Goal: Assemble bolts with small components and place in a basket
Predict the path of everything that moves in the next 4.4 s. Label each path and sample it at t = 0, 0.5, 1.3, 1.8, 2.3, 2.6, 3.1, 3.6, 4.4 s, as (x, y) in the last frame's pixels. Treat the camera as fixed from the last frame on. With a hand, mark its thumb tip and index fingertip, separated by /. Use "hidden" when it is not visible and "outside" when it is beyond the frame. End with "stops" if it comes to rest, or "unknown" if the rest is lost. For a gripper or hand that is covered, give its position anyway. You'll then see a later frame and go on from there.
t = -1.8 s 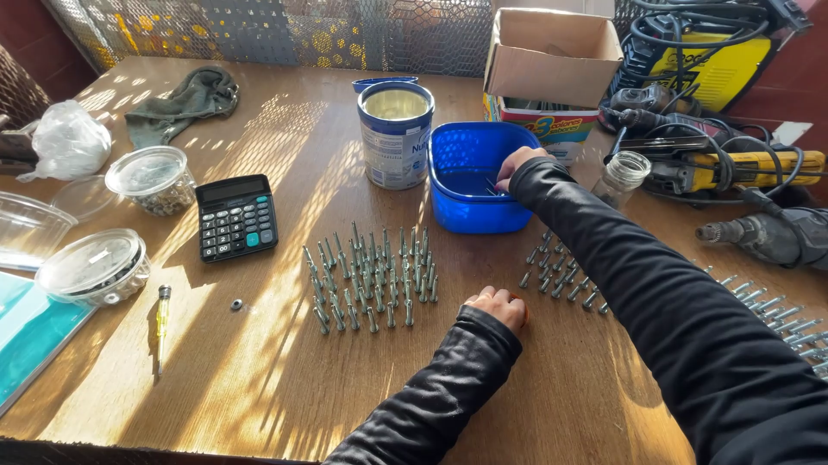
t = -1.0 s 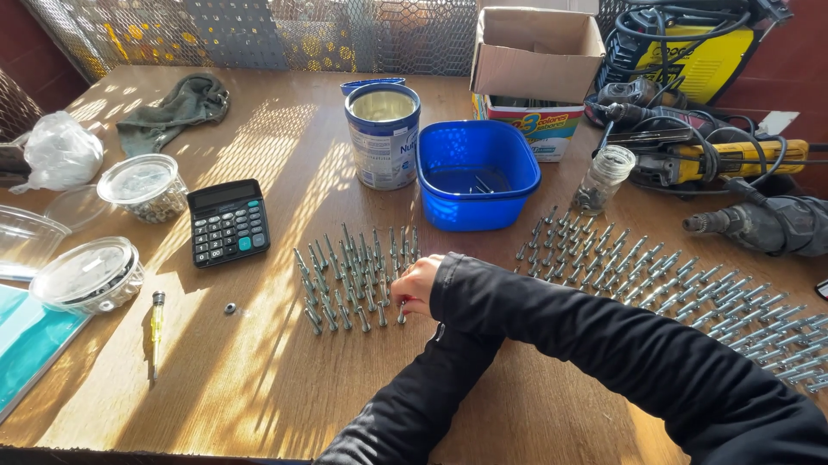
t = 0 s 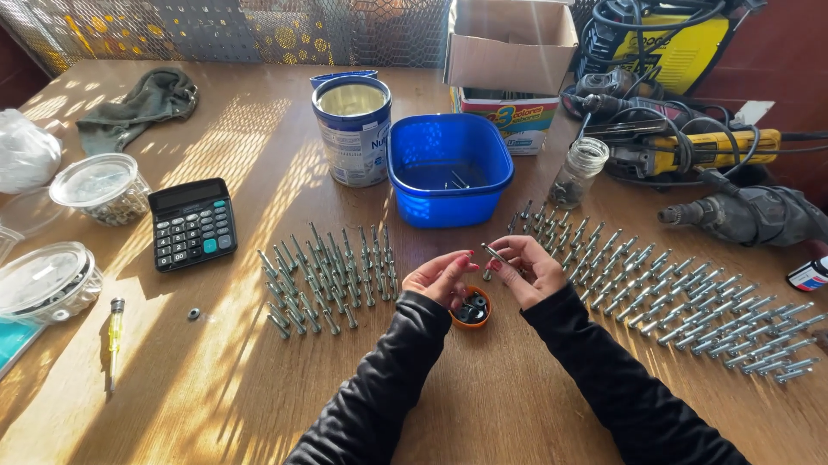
right hand: (492, 261)/(494, 243) (491, 263)/(486, 257) (514, 250)/(495, 239) (513, 251)/(511, 249) (511, 248)/(507, 233) (518, 244)/(510, 247) (512, 252)/(510, 240) (517, 244)/(506, 263) (508, 251)/(505, 245)

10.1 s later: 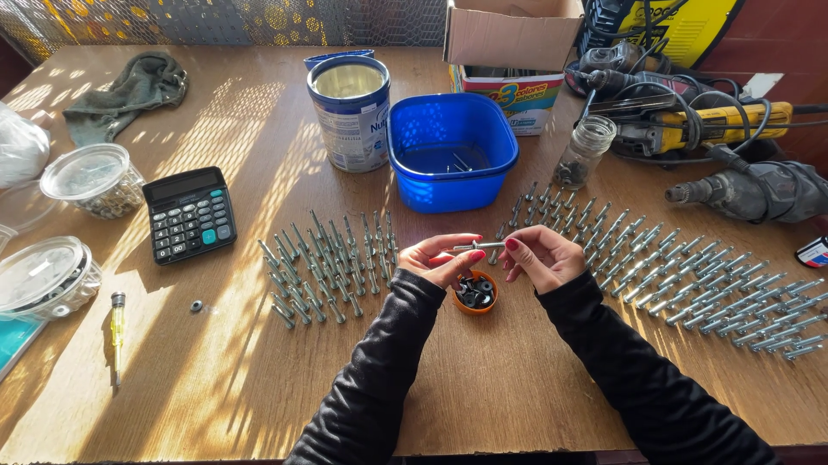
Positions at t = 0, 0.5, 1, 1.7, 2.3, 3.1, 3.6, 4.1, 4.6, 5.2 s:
right hand: (508, 238)/(505, 242) (502, 243)/(505, 234) (503, 248)/(509, 234) (503, 248)/(507, 231) (502, 249)/(505, 230) (504, 244)/(503, 236) (503, 249)/(505, 235) (505, 245)/(507, 234) (514, 238)/(504, 256) (512, 239)/(504, 261)

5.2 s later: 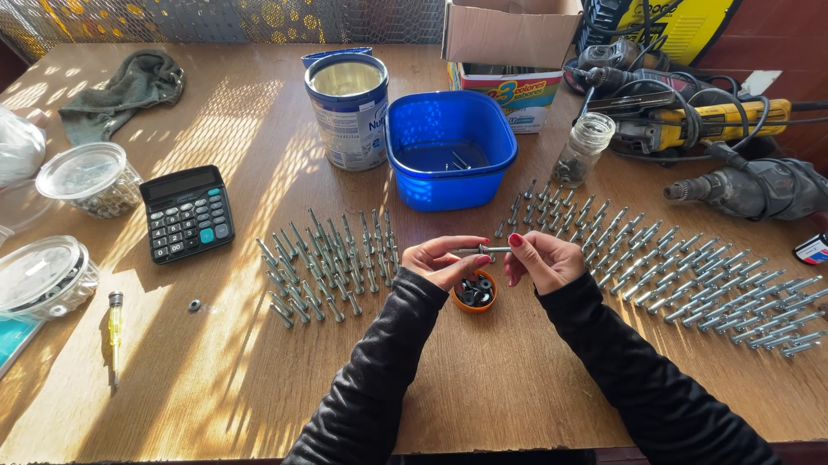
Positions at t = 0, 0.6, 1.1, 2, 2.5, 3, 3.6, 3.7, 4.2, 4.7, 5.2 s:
long silver bolt: (481, 249) (480, 252) (477, 249) (479, 252) (476, 253) (476, 249) (475, 250) (475, 251) (505, 263) (484, 252) (488, 256)
small metal nut: (481, 249) (482, 251) (478, 248) (483, 251) (482, 251) (479, 248) (480, 250) (482, 250) (504, 265) (485, 251) (488, 257)
left hand: (487, 258)/(479, 237) (486, 261)/(480, 239) (484, 257)/(477, 236) (487, 262)/(481, 240) (486, 261)/(480, 238) (484, 257)/(478, 236) (485, 258)/(479, 236) (486, 260)/(481, 238) (506, 280)/(500, 260) (489, 256)/(488, 242) (495, 265)/(493, 248)
right hand: (512, 235)/(504, 258) (508, 237)/(504, 260) (503, 241)/(500, 243) (509, 238)/(502, 266) (506, 240)/(499, 254) (498, 250)/(498, 241) (501, 248)/(501, 240) (503, 245)/(499, 245) (512, 239)/(509, 265) (494, 263)/(481, 259) (480, 274)/(482, 264)

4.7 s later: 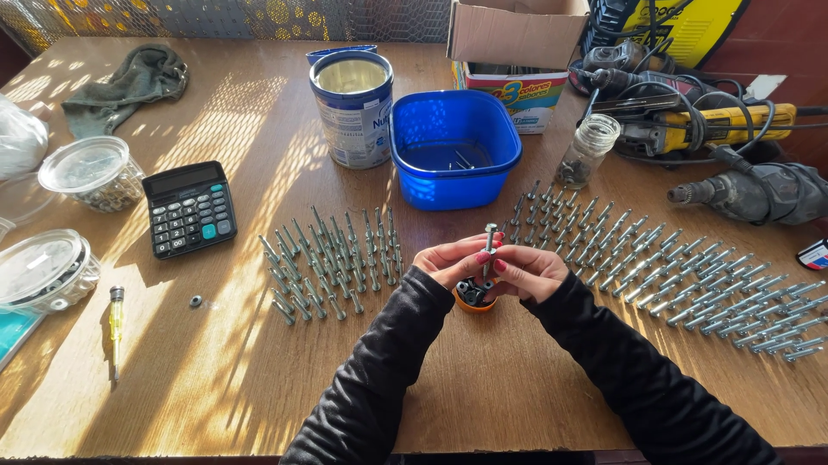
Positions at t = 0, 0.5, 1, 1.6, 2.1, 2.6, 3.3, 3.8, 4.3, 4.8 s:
right hand: (497, 263)/(484, 259) (484, 274)/(485, 264) (487, 267)/(481, 261) (484, 282)/(488, 270) (484, 271)/(479, 263) (487, 266)/(478, 260) (481, 273)/(482, 263) (484, 270)/(473, 262) (481, 280)/(483, 265) (482, 277)/(485, 263)

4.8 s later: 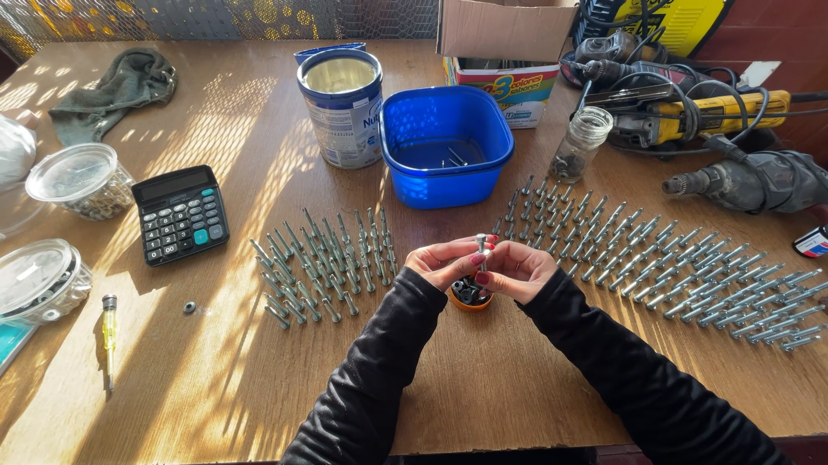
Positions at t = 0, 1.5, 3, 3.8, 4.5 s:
long silver bolt: (483, 257) (480, 265) (477, 266) (478, 271) (476, 273)

